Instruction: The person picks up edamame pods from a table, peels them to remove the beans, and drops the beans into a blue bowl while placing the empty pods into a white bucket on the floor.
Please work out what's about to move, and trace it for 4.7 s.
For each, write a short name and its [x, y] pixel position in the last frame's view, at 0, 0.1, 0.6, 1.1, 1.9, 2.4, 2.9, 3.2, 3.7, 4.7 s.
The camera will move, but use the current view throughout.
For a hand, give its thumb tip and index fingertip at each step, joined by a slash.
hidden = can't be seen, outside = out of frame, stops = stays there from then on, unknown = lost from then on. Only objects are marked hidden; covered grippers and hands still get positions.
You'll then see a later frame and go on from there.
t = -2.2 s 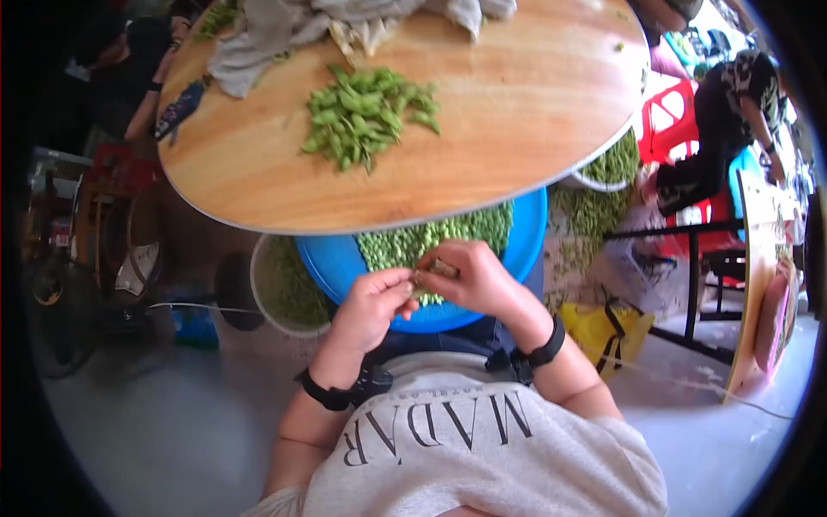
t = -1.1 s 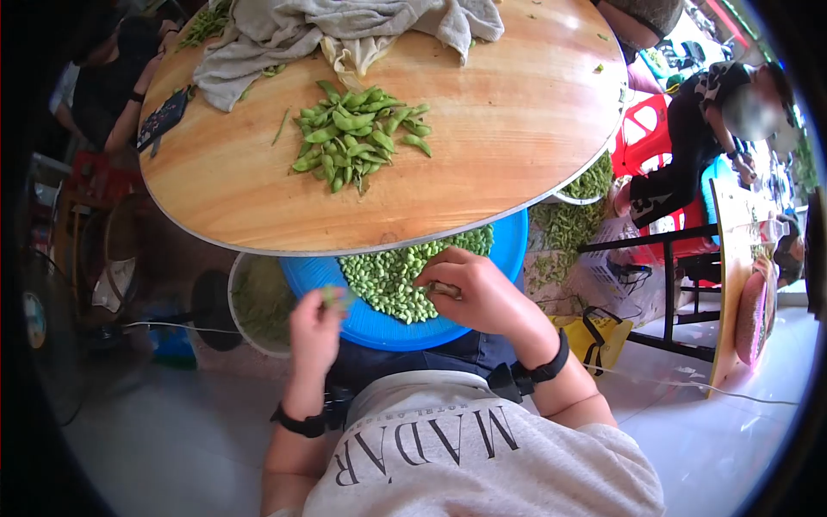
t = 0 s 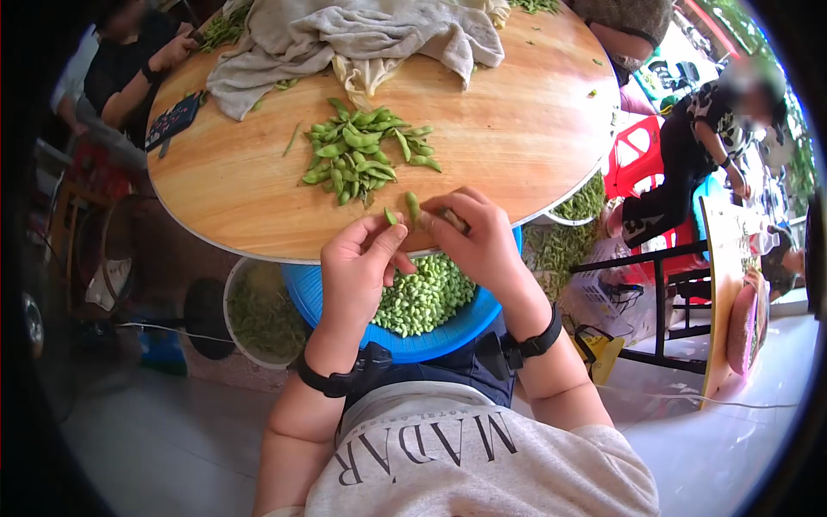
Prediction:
green edamame pod: [390, 217] [391, 219] [414, 271] [405, 289] [406, 324] [392, 319] [329, 316] hidden hidden hidden
green edamame pod: [413, 207] [413, 207] [413, 207] [413, 207] [413, 207] [413, 207] [413, 207] [413, 206] [402, 269] [407, 302]
left hand: [398, 225]/[402, 218] [402, 233]/[402, 224] [410, 285]/[412, 267] [400, 296]/[402, 285] [392, 310]/[399, 320] [386, 320]/[392, 327] [323, 322]/[324, 316] [292, 308]/[293, 301] [395, 283]/[403, 272] [403, 307]/[402, 299]
right hand: [430, 218]/[433, 205] [439, 206]/[432, 208] [425, 249]/[413, 279] [412, 277]/[412, 302] [409, 327]/[411, 314] [404, 324]/[402, 311] [424, 310]/[417, 299] [421, 205]/[431, 202] [415, 258]/[408, 259] [412, 287]/[411, 309]

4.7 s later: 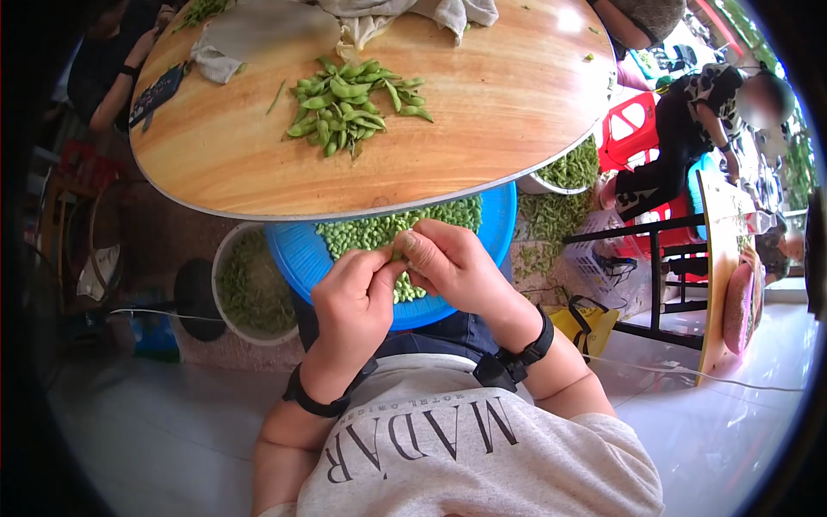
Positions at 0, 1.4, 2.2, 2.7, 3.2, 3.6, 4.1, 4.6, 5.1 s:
green edamame pod: [398, 257] [399, 269] [285, 261] hidden hidden hidden hidden hidden hidden
green edamame pod: hidden hidden hidden [374, 202] [383, 247] [386, 261] [379, 256] [380, 279] [370, 282]
left hand: [394, 261]/[392, 252] [394, 254]/[382, 235] [274, 263]/[280, 256] [349, 229]/[355, 206] [377, 251]/[381, 243] [385, 274]/[380, 259] [379, 269]/[380, 255] [375, 270]/[385, 278] [358, 282]/[361, 288]
right hand: [403, 236]/[402, 263] [404, 271]/[409, 263] [425, 149]/[433, 134] [395, 207]/[393, 212] [405, 238]/[407, 247] [400, 232]/[395, 274] [381, 246]/[388, 267] [389, 282]/[403, 281] [405, 285]/[399, 272]

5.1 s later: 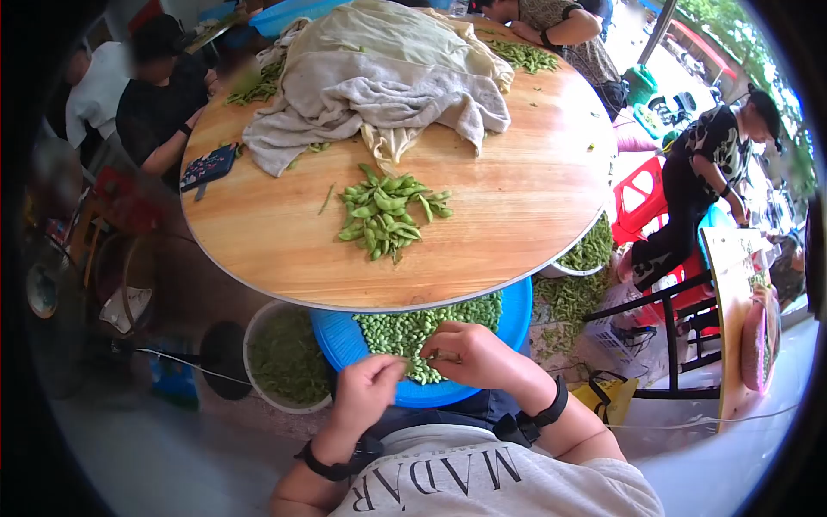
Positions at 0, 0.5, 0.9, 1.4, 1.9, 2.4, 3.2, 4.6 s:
green edamame pod: hidden [440, 213] [434, 305] [439, 332] [431, 329] [433, 345] hidden hidden
green edamame pod: hidden hidden hidden hidden hidden hidden [438, 195] [426, 338]
left hand: [396, 363]/[398, 368] [327, 343]/[323, 323] [419, 319]/[423, 302] [434, 345]/[431, 334] [427, 338]/[428, 334] [422, 341]/[424, 345] [295, 356]/[282, 330] [425, 345]/[422, 336]
right hand: [435, 366]/[430, 356] [434, 220]/[443, 218] [456, 288]/[450, 296] [449, 319]/[440, 342] [440, 326]/[436, 343] [426, 366]/[431, 337] [456, 226]/[448, 204] [440, 320]/[432, 344]

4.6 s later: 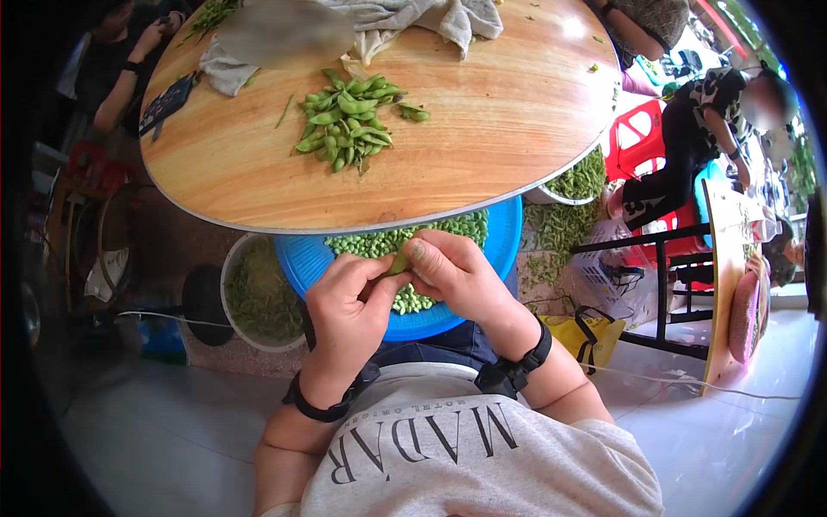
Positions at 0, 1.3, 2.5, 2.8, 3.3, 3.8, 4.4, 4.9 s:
green edamame pod: hidden hidden [427, 105] [413, 196] [429, 256] [407, 272] [403, 272] [402, 280]
left hand: [397, 273]/[392, 261] [375, 270]/[383, 283] [247, 275]/[246, 260] [387, 220]/[396, 193] [422, 271]/[427, 260] [406, 279]/[402, 275] [402, 278]/[397, 279] [395, 262]/[395, 275]
right hand: [413, 241]/[405, 271] [394, 290]/[393, 266] [435, 109]/[435, 103] [439, 195]/[437, 181] [453, 248]/[450, 241] [424, 257]/[412, 284] [412, 264]/[422, 289] [415, 283]/[427, 287]

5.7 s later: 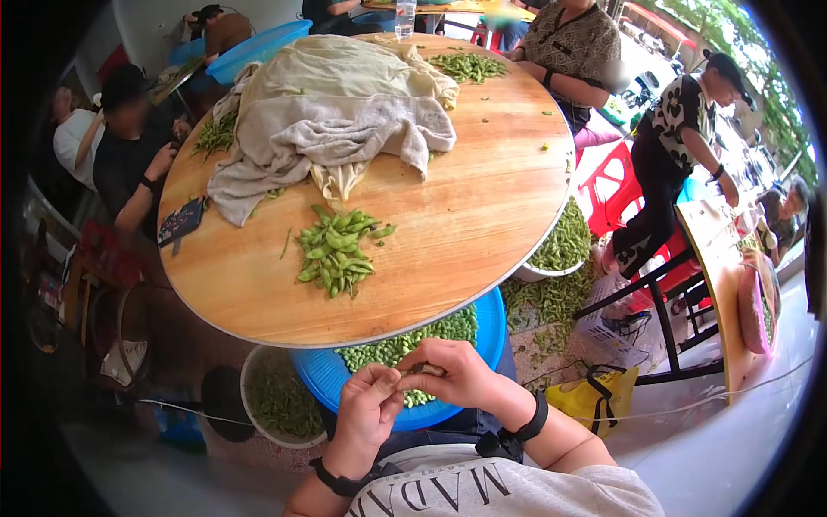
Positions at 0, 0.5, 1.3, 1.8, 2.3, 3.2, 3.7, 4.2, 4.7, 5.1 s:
green edamame pod: [399, 377] [285, 383] hidden hidden hidden hidden hidden hidden hidden hidden
green edamame pod: hidden hidden hidden hidden [355, 220] [373, 334] [377, 340] [363, 328] [378, 321] [415, 261]
left hand: [388, 370]/[391, 376] [283, 385]/[281, 388] [265, 404]/[264, 401] [269, 423]/[270, 413] [260, 418]/[256, 411] [377, 349]/[370, 334] [380, 353]/[372, 346] [350, 321]/[365, 330] [373, 298]/[379, 310] [412, 268]/[413, 273]
right hand: [405, 384]/[406, 368] [450, 252]/[447, 240] [419, 294]/[420, 275] [447, 245]/[436, 228] [364, 228]/[361, 222] [383, 314]/[387, 344] [378, 327]/[389, 347] [375, 322]/[383, 337] [387, 318]/[388, 300] [433, 246]/[433, 243]

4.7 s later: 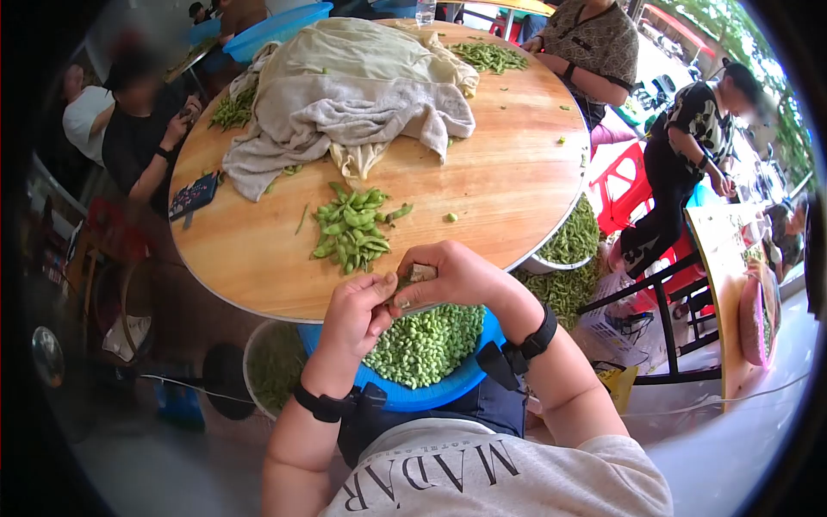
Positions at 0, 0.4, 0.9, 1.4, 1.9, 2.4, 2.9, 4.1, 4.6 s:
green edamame pod: [394, 297] [432, 241] [254, 327] hidden hidden hidden hidden hidden hidden
green edamame pod: hidden hidden [360, 199] [362, 262] [408, 320] [411, 326] [404, 316] hidden hidden
green edamame pod: hidden hidden hidden hidden hidden hidden hidden [359, 217] [353, 239]
left hand: [390, 274]/[396, 287] [430, 248]/[430, 253] [257, 340]/[251, 335] [352, 298]/[341, 273] [407, 333]/[402, 322] [408, 334]/[406, 327] [395, 314]/[405, 321] [272, 310]/[268, 297] [356, 248]/[358, 239]
right hand: [404, 295]/[405, 277] [450, 228]/[449, 225] [369, 202]/[371, 197] [371, 251]/[373, 252] [413, 296]/[414, 325] [410, 312]/[423, 332] [409, 317]/[426, 319] [370, 221]/[364, 210] [373, 245]/[375, 249]

